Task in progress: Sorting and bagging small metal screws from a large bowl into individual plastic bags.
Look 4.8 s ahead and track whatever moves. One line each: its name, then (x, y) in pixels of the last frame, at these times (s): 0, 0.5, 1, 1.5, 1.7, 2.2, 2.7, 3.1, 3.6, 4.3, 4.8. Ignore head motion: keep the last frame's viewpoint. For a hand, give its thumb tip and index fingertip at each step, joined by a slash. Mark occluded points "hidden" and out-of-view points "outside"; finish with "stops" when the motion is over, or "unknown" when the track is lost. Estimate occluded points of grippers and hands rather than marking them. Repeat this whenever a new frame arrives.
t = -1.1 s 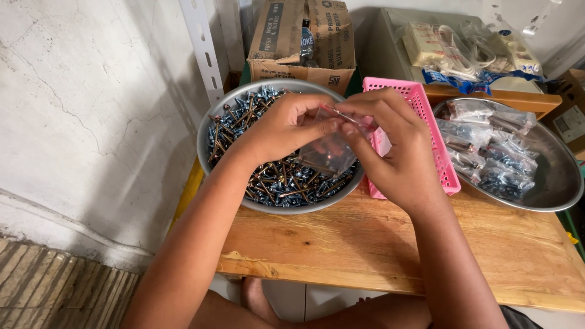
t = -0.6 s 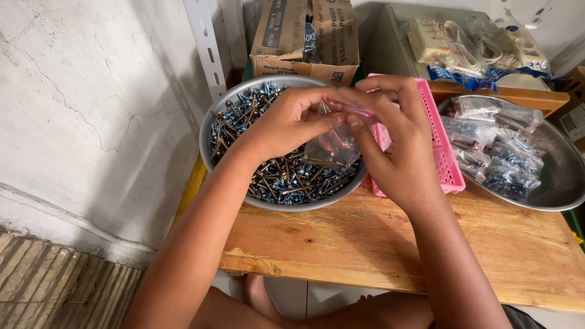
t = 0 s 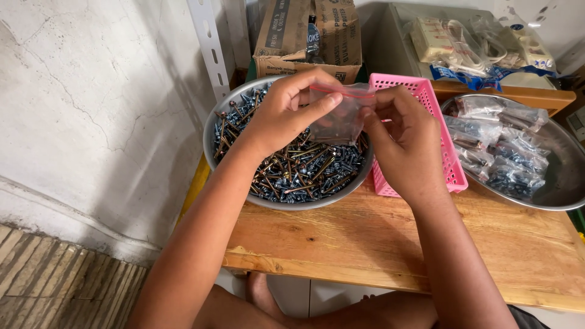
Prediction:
small clear zip bag with red seal containing screws: (340, 114) (340, 104) (360, 88) (351, 79) (347, 77) (345, 75) (343, 93) (352, 88) (343, 89) (339, 100) (356, 88)
left hand: (338, 104)/(342, 96) (334, 89)/(337, 84) (341, 114)/(336, 93) (336, 103)/(326, 80) (335, 104)/(330, 60) (332, 103)/(331, 66) (333, 100)/(331, 80) (328, 92)/(333, 80) (326, 87)/(330, 71) (323, 83)/(326, 70) (336, 115)/(337, 66)
right hand: (366, 117)/(366, 110) (330, 153)/(358, 94) (345, 136)/(363, 94) (344, 138)/(352, 110) (347, 136)/(350, 101) (350, 123)/(349, 109) (345, 132)/(344, 118) (367, 110)/(358, 103) (349, 122)/(352, 125) (338, 134)/(350, 107) (343, 137)/(356, 100)

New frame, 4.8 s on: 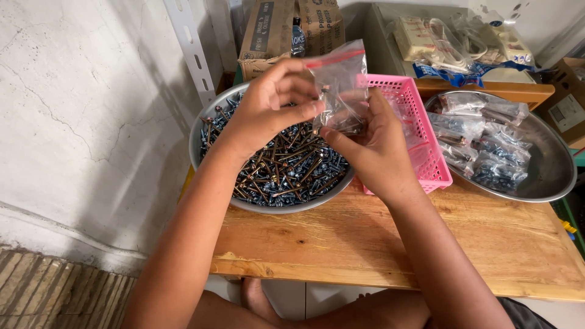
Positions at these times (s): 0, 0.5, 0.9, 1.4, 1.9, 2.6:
small clear zip bag with red seal containing screws: (338, 88) (343, 82) (335, 82) (327, 78) stops
left hand: (320, 116)/(319, 67) (323, 111)/(318, 53) (316, 109)/(320, 66) (319, 102)/(313, 66) (312, 91)/(316, 74) (308, 86)/(313, 79)
right hand: (328, 137)/(339, 100) (326, 140)/(338, 101) (325, 135)/(333, 103) (328, 135)/(334, 108) (340, 120)/(344, 102) (336, 119)/(337, 113)

